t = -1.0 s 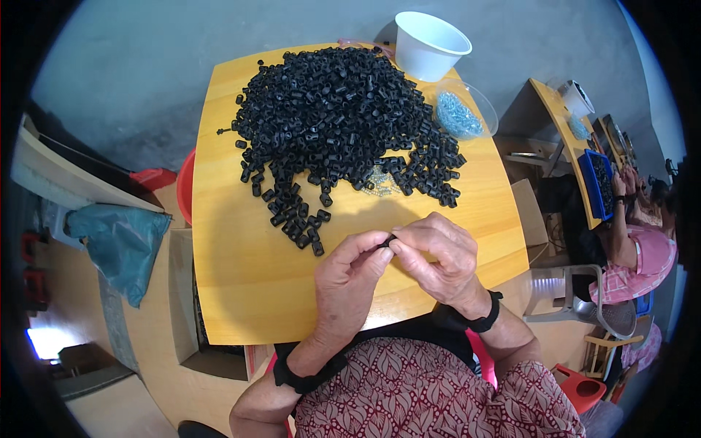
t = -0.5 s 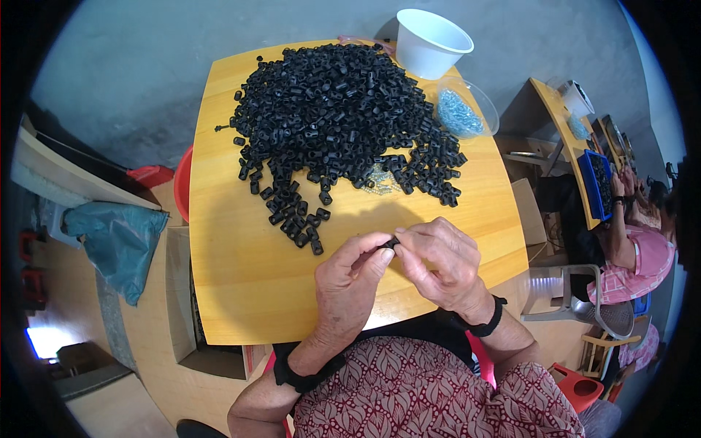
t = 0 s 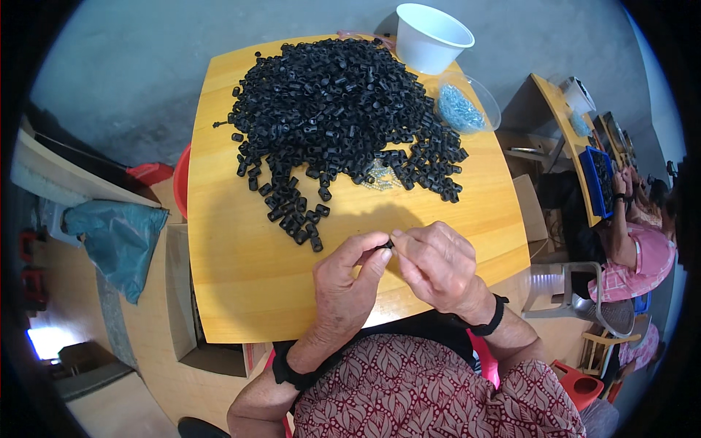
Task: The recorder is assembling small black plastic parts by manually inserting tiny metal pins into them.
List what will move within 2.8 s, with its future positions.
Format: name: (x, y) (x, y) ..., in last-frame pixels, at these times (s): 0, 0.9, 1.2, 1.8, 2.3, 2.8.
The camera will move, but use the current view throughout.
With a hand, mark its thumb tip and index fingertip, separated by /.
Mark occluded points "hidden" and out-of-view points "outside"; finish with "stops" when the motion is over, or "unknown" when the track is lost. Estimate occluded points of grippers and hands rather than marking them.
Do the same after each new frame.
left hand: (384, 252)/(382, 236) (387, 254)/(384, 237) (388, 256)/(386, 239) (387, 253)/(388, 238) (391, 252)/(392, 239) (392, 256)/(395, 246)

